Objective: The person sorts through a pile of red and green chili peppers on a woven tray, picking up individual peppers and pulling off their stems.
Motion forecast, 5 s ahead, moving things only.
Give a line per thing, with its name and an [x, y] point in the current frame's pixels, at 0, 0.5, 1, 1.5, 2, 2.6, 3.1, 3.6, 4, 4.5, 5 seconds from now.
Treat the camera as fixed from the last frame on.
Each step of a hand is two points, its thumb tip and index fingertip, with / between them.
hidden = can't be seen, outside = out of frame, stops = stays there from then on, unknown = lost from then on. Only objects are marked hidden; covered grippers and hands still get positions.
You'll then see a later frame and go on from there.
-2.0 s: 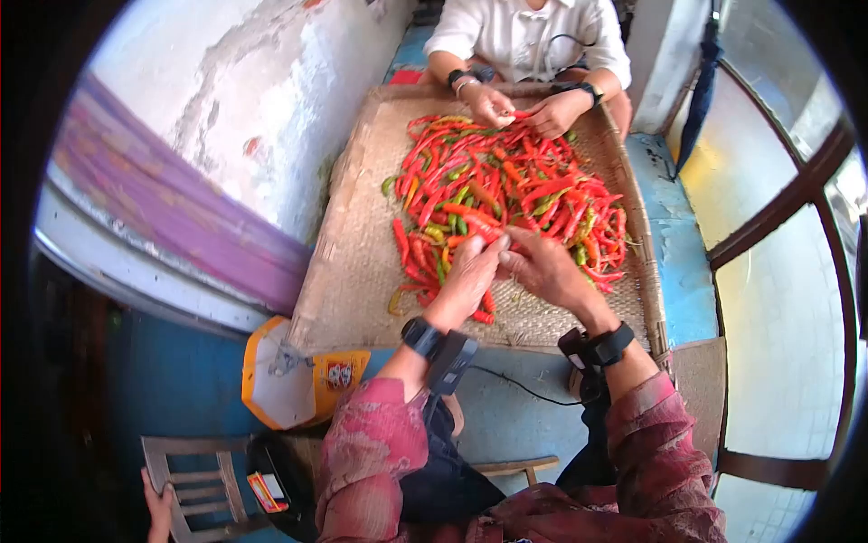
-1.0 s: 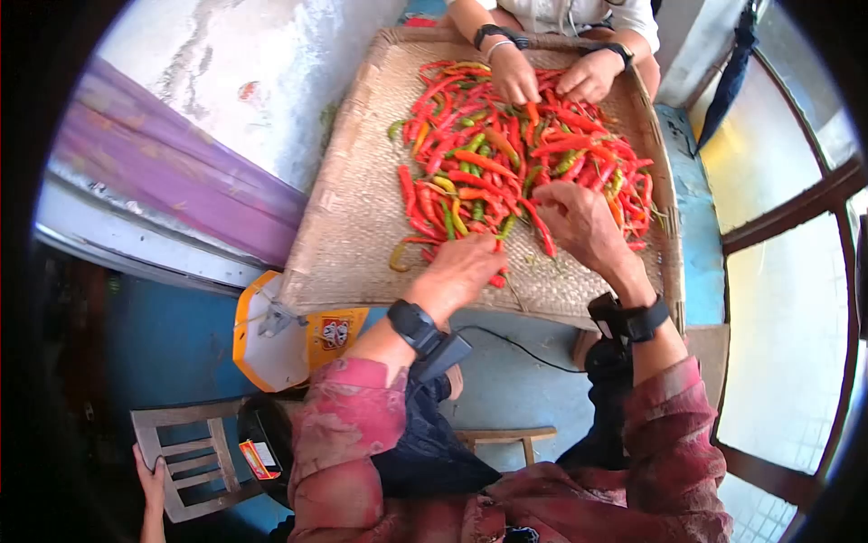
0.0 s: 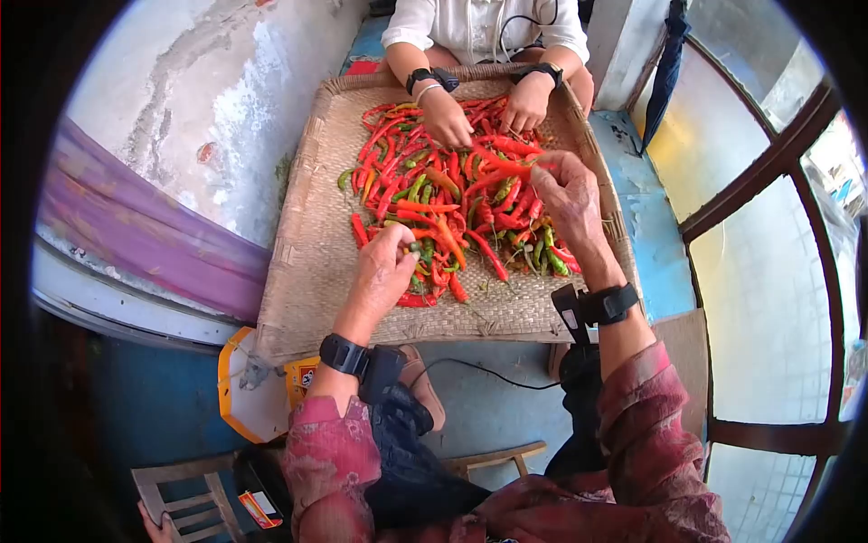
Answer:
small dark green chili pepper: [414, 247] [467, 224] [539, 165] stops
long orange-red chili pepper: [427, 208] [427, 208] [427, 208] [463, 192] [522, 160] hidden hidden hidden hidden hidden hidden
red chili pepper: hidden hidden hidden hidden [422, 225] [422, 235] [468, 203] [496, 214] hidden hidden hidden
tapered red chili pepper: hidden hidden hidden hidden hidden hidden hidden [455, 199] [499, 162] [483, 192] hidden
left hand: [413, 255]/[407, 242] [458, 231]/[450, 224] [432, 252]/[429, 241] [446, 226]/[438, 214] [392, 230]/[395, 216] [409, 232]/[403, 214] [407, 221]/[397, 220] [457, 231]/[457, 213] [457, 245]/[455, 242] [426, 206]/[442, 204] [459, 261]/[469, 256]
right hand: [533, 176]/[536, 176] [479, 244]/[481, 232] [518, 197]/[519, 182] [487, 224]/[493, 226] [526, 201]/[529, 180] [452, 248]/[459, 220] [484, 233]/[493, 231] [462, 243]/[468, 240] [496, 200]/[500, 212] [464, 261]/[465, 244] [538, 176]/[544, 165]

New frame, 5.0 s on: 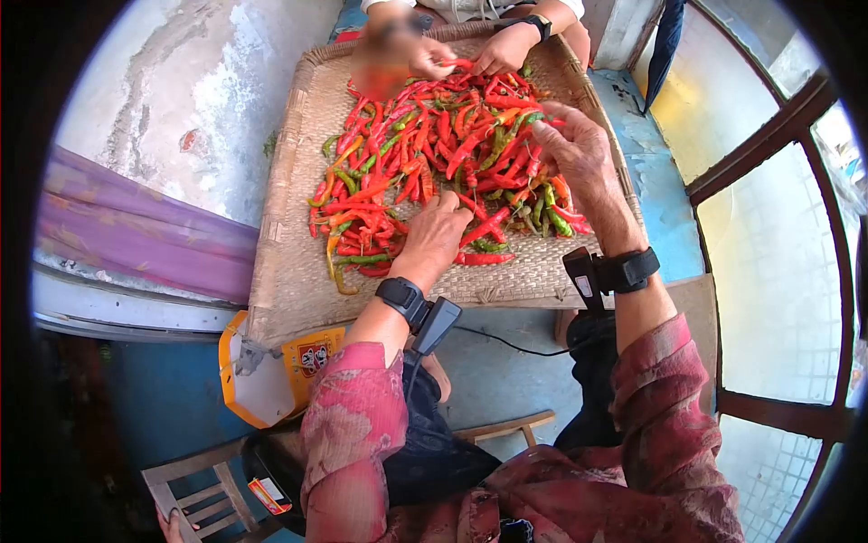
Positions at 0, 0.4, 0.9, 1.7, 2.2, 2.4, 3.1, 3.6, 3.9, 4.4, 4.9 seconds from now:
light green chili pepper: hidden [466, 205] [467, 187] [476, 182] hidden hidden hidden hidden hidden hidden hidden
orange-red chili pepper: hidden hidden hidden [393, 172] [437, 180] [427, 172] [430, 169] [469, 198] [471, 181] [442, 197] [439, 183]
left hand: [454, 224]/[465, 218] [442, 225]/[446, 213] [404, 181]/[403, 177] [405, 190]/[405, 179] [446, 201]/[443, 197] [431, 186]/[427, 190] [418, 178]/[430, 189] [455, 211]/[448, 212] [418, 182]/[429, 188] [417, 180]/[414, 173] [387, 186]/[387, 175]
right hand: [533, 128]/[540, 117] [486, 199]/[478, 165] [484, 203]/[495, 197] [482, 199]/[488, 190] [454, 198]/[459, 203] [466, 189]/[465, 193] [504, 180]/[498, 148] [490, 201]/[499, 193] [475, 192]/[473, 158] [463, 200]/[472, 200] [489, 179]/[494, 178]

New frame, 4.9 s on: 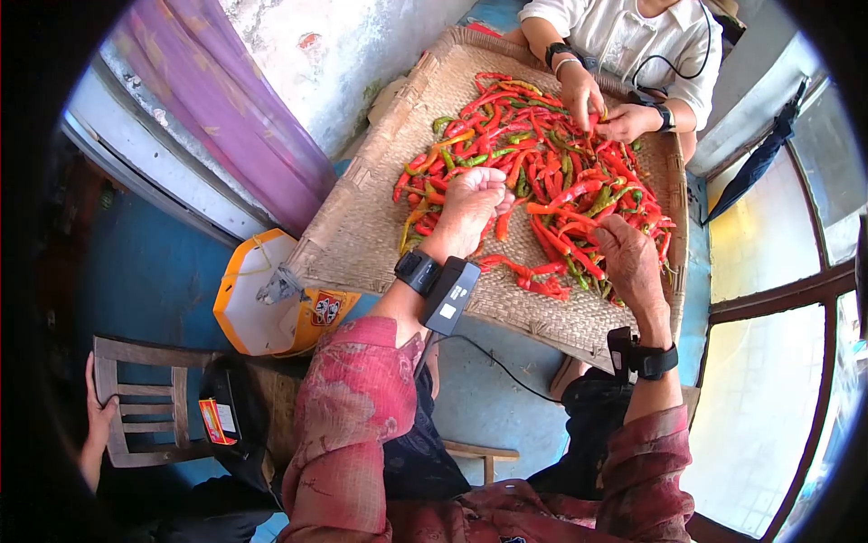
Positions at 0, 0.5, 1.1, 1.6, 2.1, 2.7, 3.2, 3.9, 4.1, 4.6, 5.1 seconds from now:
curved orange chili pepper: hidden hidden [540, 197] [615, 183] [622, 212] [622, 212] [622, 212] [622, 212] [622, 212] hidden hidden
slim red chili pepper: hidden hidden hidden [514, 211] [550, 251] [608, 226] hidden hidden hidden hidden hidden
straight red chili pepper: hidden hidden hidden hidden hidden hidden [514, 190] [540, 185] [553, 190] [594, 219] hidden
left hand: [501, 189]/[504, 179] [506, 225]/[504, 215] [531, 216]/[527, 205] [507, 256]/[510, 249] [548, 261]/[549, 254] [511, 237]/[506, 214] [517, 209]/[514, 202] [533, 212]/[537, 205] [543, 222]/[548, 215] [561, 202]/[551, 197] [335, 500]/[241, 430]
right hand: [599, 231]/[599, 231] [609, 234]/[618, 219] [565, 240]/[568, 222] [610, 212]/[613, 210] [559, 267]/[570, 268] [601, 233]/[609, 231] [547, 255]/[547, 245] [536, 245]/[536, 242] [540, 238]/[543, 230] [597, 209]/[590, 219] [592, 229]/[603, 213]

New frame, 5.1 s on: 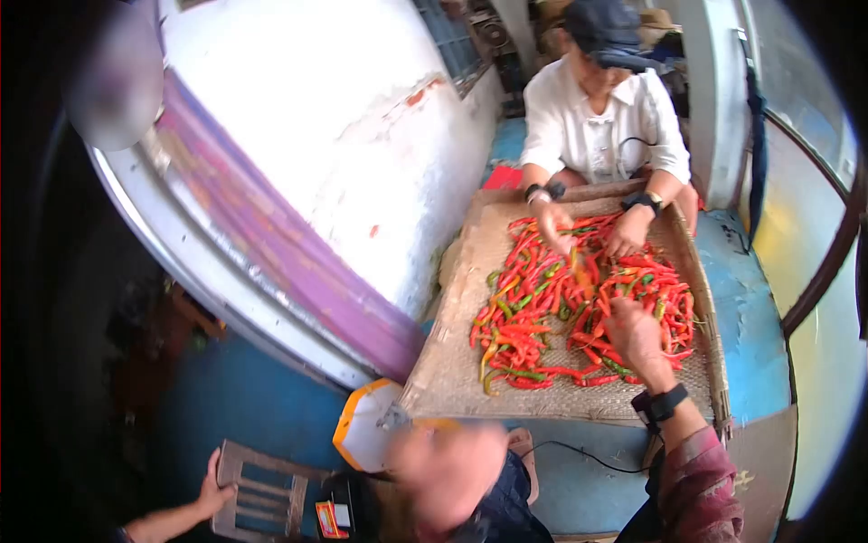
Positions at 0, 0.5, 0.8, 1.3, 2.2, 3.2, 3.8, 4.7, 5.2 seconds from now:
left hand: [423, 485]/[383, 444] [223, 467]/[201, 437] [234, 486]/[219, 452] [432, 528]/[424, 501] [577, 363]/[577, 358] [579, 345]/[584, 340] [572, 328]/[576, 326] [546, 347]/[537, 331] [532, 328]/[528, 321]
right hand: [610, 323]/[615, 308] [597, 338]/[604, 331] [590, 343]/[596, 335] [591, 338]/[599, 338] [591, 358]/[597, 355] [593, 348]/[587, 336] [618, 315]/[626, 300] [601, 342]/[602, 329] [578, 349]/[582, 339]

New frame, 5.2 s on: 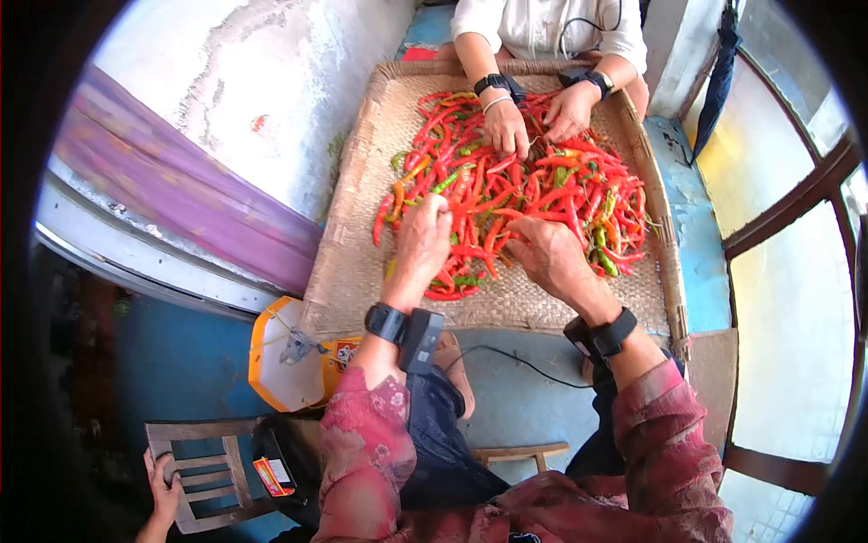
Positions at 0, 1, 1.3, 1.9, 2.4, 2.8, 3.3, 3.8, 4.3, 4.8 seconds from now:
thick orange-red chili pepper: hidden hidden hidden [499, 221] [529, 188] hidden hidden hidden hidden hidden
long red chili pepper: hidden hidden hidden hidden [461, 207] [541, 174] [540, 192] [540, 192] hidden hidden
curved orange-red chili pepper: hidden hidden hidden hidden hidden hidden [494, 231] [493, 246] [546, 184] [543, 185]
left hand: [448, 216]/[443, 207] [451, 209]/[450, 206] [468, 260]/[466, 245] [481, 241]/[474, 234] [468, 214]/[469, 203] [476, 224]/[472, 216] [477, 246]/[471, 232] [476, 233]/[484, 238] [481, 243]/[462, 209] [429, 211]/[424, 194]
right hand: [511, 244]/[516, 230] [530, 222]/[531, 223] [537, 211]/[536, 200] [510, 221]/[530, 186] [509, 229]/[503, 234] [545, 202]/[548, 202] [562, 204]/[563, 196] [516, 257]/[520, 248] [561, 210]/[566, 189] [553, 218]/[558, 210]

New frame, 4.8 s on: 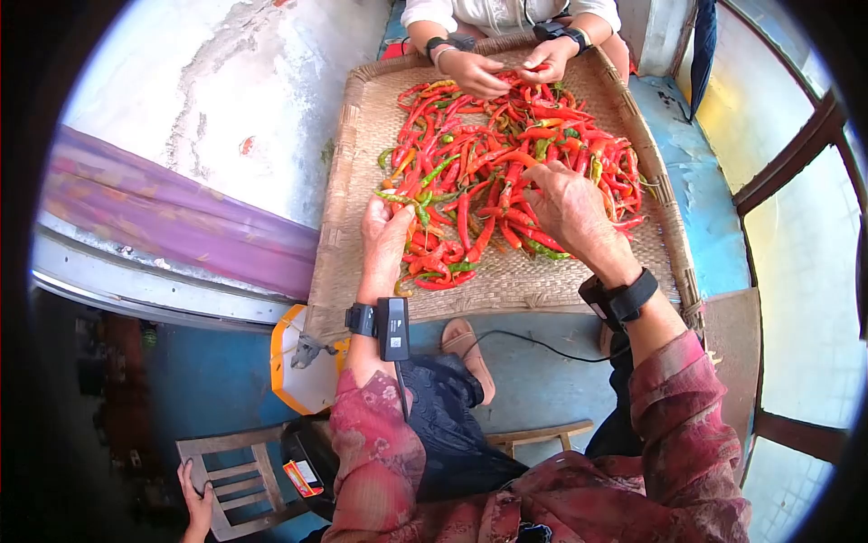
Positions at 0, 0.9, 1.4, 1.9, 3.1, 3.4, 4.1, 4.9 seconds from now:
red chili pepper: hidden [455, 193] [500, 173] hidden hidden hidden hidden hidden
red chili pepper: hidden hidden hidden hidden [427, 182] [449, 187] [506, 191] hidden
left hand: [411, 203]/[404, 188] [452, 197]/[457, 191] [472, 186]/[482, 190] [496, 223]/[490, 216] [446, 189]/[434, 190] [462, 194]/[465, 195] [498, 220]/[502, 225] [449, 211]/[438, 209]
right hand: [531, 192]/[536, 184] [485, 209]/[485, 208] [506, 194]/[516, 205] [531, 194]/[522, 170] [507, 203]/[506, 196] [462, 232]/[476, 218] [513, 222]/[522, 218] [536, 201]/[530, 175]

